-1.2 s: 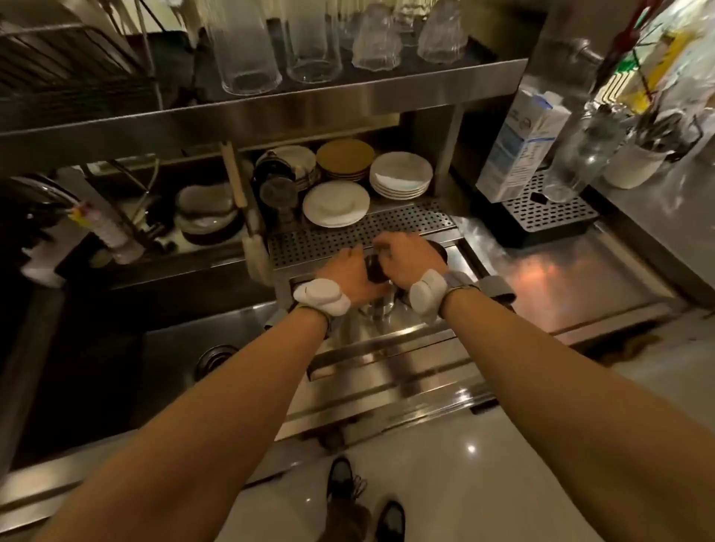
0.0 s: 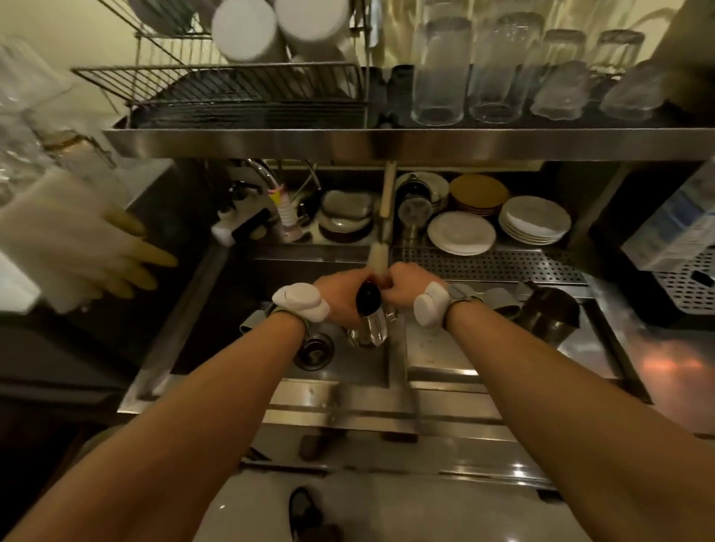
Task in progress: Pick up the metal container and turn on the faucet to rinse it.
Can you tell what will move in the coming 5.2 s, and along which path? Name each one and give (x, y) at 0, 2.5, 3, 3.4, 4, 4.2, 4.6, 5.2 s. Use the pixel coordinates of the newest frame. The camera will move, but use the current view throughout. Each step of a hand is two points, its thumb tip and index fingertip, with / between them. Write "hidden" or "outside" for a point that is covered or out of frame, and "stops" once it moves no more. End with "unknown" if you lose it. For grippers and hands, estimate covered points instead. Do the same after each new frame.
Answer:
small steel pitcher: (370, 313) (303, 263) (305, 269) (299, 264) (299, 269) (297, 268) (311, 275) (306, 275)
right hand: (382, 295)/(387, 299) (316, 250)/(323, 261) (317, 255)/(326, 264) (305, 250)/(313, 260) (280, 288)/(302, 256) (278, 290)/(297, 256) (294, 288)/(314, 261) (292, 289)/(310, 262)

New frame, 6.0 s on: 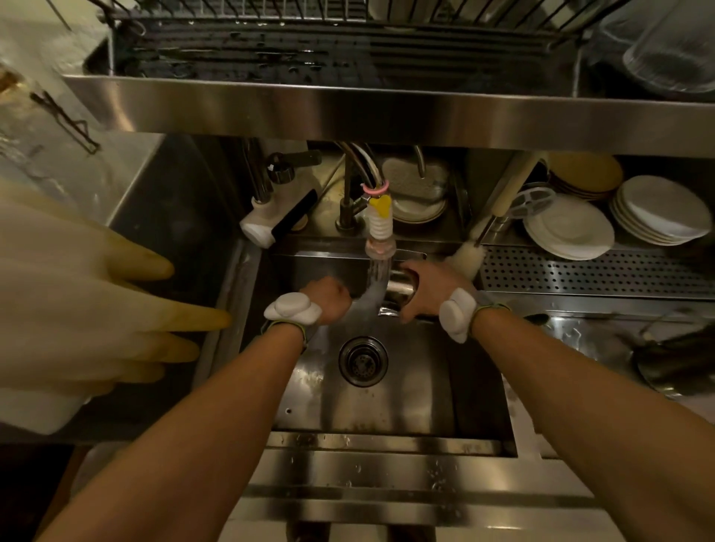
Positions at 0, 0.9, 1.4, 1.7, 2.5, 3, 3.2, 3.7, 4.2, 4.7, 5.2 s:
small steel pitcher: (401, 291) (380, 286) (369, 273) (367, 272) (382, 282) (384, 279) (370, 273) (349, 278) (345, 281) (352, 277) (369, 287)
left hand: (346, 296)/(345, 304) (384, 327)/(377, 271) (388, 297)/(367, 249) (385, 297)/(364, 250) (393, 307)/(374, 258) (390, 306)/(375, 257) (382, 300)/(365, 249) (354, 311)/(355, 251) (343, 306)/(353, 253) (364, 306)/(356, 254) (388, 300)/(362, 265)
right hand: (396, 318)/(397, 268) (382, 318)/(378, 275) (419, 297)/(407, 279) (417, 300)/(407, 294) (412, 305)/(404, 296) (415, 306)/(406, 298) (413, 307)/(404, 299) (408, 295)/(398, 282) (409, 290)/(399, 278) (408, 299)/(398, 285) (354, 319)/(372, 263)

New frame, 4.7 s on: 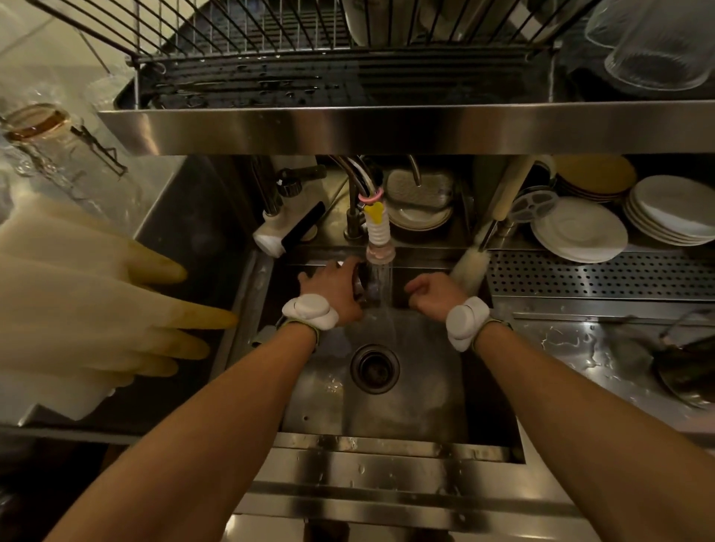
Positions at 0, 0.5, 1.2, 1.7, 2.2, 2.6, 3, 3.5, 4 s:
small steel pitcher: (355, 283) (371, 292) (385, 299) (370, 299) (380, 296) (384, 300) (411, 292) (403, 288) (400, 293)
left hand: (366, 311)/(359, 260) (389, 304)/(365, 271) (336, 307)/(341, 301) (336, 304)/(338, 301) (337, 306)/(339, 300) (337, 304)/(338, 303) (350, 293)/(350, 298) (351, 292)/(351, 300) (379, 332)/(368, 287)
right hand: (411, 304)/(402, 290) (356, 323)/(375, 268) (367, 320)/(386, 274) (356, 327)/(372, 280) (365, 320)/(382, 275) (375, 327)/(385, 277) (407, 324)/(408, 269) (407, 320)/(397, 271) (384, 313)/(399, 269)

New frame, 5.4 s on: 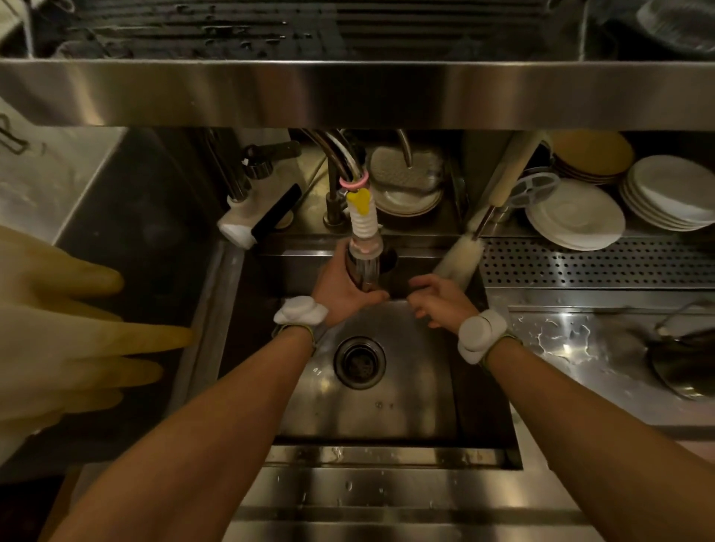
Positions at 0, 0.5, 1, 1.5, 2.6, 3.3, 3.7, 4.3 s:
small steel pitcher: (370, 268) (383, 280) (380, 287) (365, 296) (334, 288) (361, 303) (359, 296) (390, 301)
left hand: (389, 296)/(361, 243) (393, 310)/(372, 255) (387, 323)/(371, 264) (370, 335)/(361, 274) (351, 320)/(322, 260) (313, 257)/(319, 290) (308, 261)/(310, 290) (321, 267)/(320, 293)
right hand: (405, 302)/(408, 282) (407, 310)/(409, 288) (406, 311)/(407, 288) (407, 308)/(405, 286) (394, 306)/(393, 283) (343, 330)/(359, 280) (343, 322)/(358, 271) (374, 324)/(394, 270)

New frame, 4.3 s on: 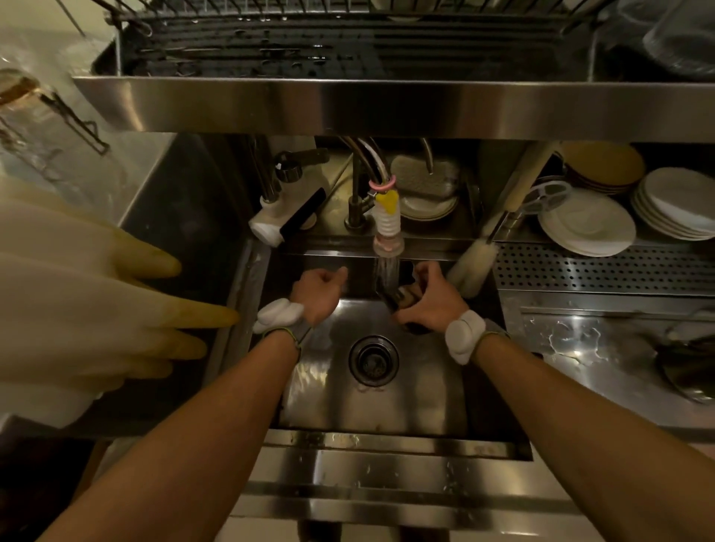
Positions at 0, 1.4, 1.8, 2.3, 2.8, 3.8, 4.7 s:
small steel pitcher: (408, 297) (378, 297) (371, 293) (388, 294) (385, 293) (384, 298) (387, 290)
left hand: (343, 264)/(343, 288) (328, 266)/(329, 282) (339, 264)/(339, 284) (343, 260)/(364, 282) (337, 262)/(355, 272) (376, 272)/(377, 289) (373, 258)/(378, 275)
right hand: (392, 317)/(412, 269) (361, 306)/(377, 276) (358, 303)/(382, 271) (386, 273)/(385, 287) (380, 280)/(377, 293) (393, 275)/(390, 289) (396, 272)/(385, 281)

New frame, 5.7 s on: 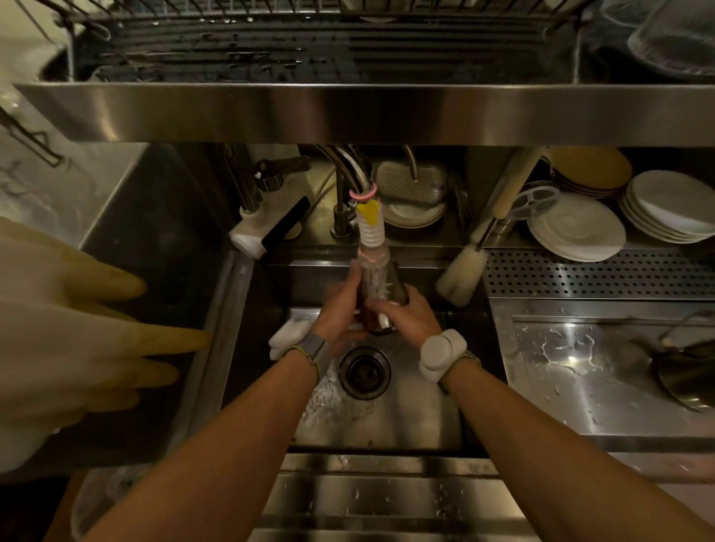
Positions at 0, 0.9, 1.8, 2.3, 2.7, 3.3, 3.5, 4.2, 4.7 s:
small steel pitcher: (381, 300) (357, 298) (375, 295) (367, 304) (383, 299) (376, 311) (371, 304) (379, 301) (370, 308)
left hand: (358, 260)/(375, 283) (311, 268)/(332, 290) (340, 259)/(373, 270) (322, 278)/(339, 300) (326, 273)/(352, 289) (378, 283)/(383, 301) (372, 277)/(363, 297) (375, 271)/(376, 279) (348, 274)/(371, 295)
right hand: (363, 300)/(382, 289) (346, 329)/(371, 281) (377, 270)/(380, 289) (351, 315)/(373, 296) (367, 289)/(394, 298) (378, 281)/(369, 300) (378, 285)/(368, 300) (414, 266)/(379, 290) (372, 268)/(369, 277)

